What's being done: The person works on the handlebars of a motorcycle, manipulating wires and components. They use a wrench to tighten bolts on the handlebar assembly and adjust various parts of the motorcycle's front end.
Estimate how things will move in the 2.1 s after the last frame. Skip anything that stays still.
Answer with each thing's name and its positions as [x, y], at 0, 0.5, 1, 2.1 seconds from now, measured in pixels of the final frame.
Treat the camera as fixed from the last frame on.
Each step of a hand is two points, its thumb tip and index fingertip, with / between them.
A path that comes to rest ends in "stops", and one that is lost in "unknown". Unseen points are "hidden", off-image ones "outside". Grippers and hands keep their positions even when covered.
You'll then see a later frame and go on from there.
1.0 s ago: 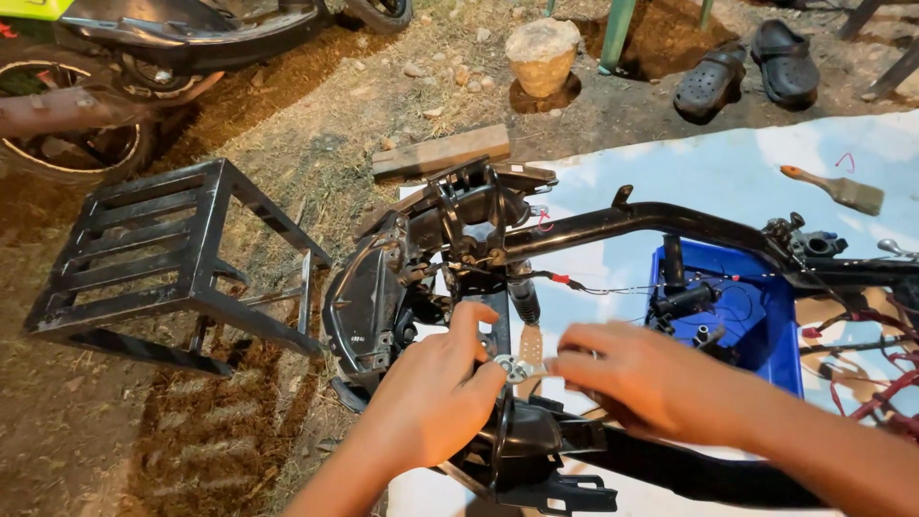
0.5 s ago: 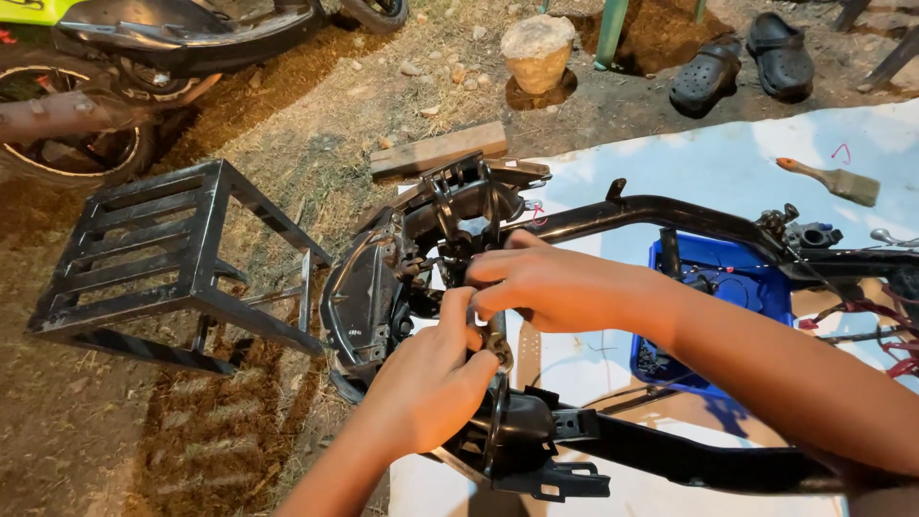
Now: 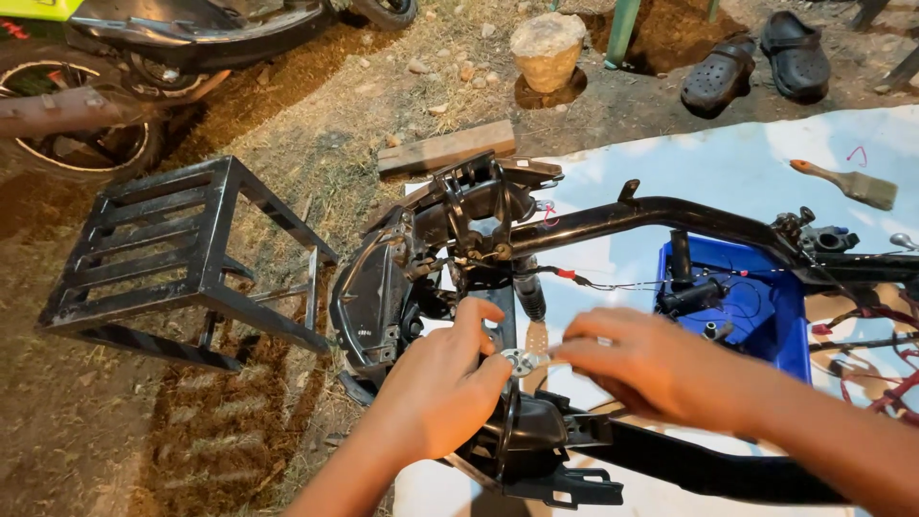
silver ratchet wrench: [538, 360] [503, 321] [537, 352] [536, 306]
left hand: [502, 360]/[486, 319] [502, 353]/[478, 303] [501, 351]/[482, 309] [498, 332]/[483, 276]
right hand: [588, 379]/[555, 360] [546, 319]/[521, 325] [583, 384]/[551, 355] [527, 361]/[527, 342]

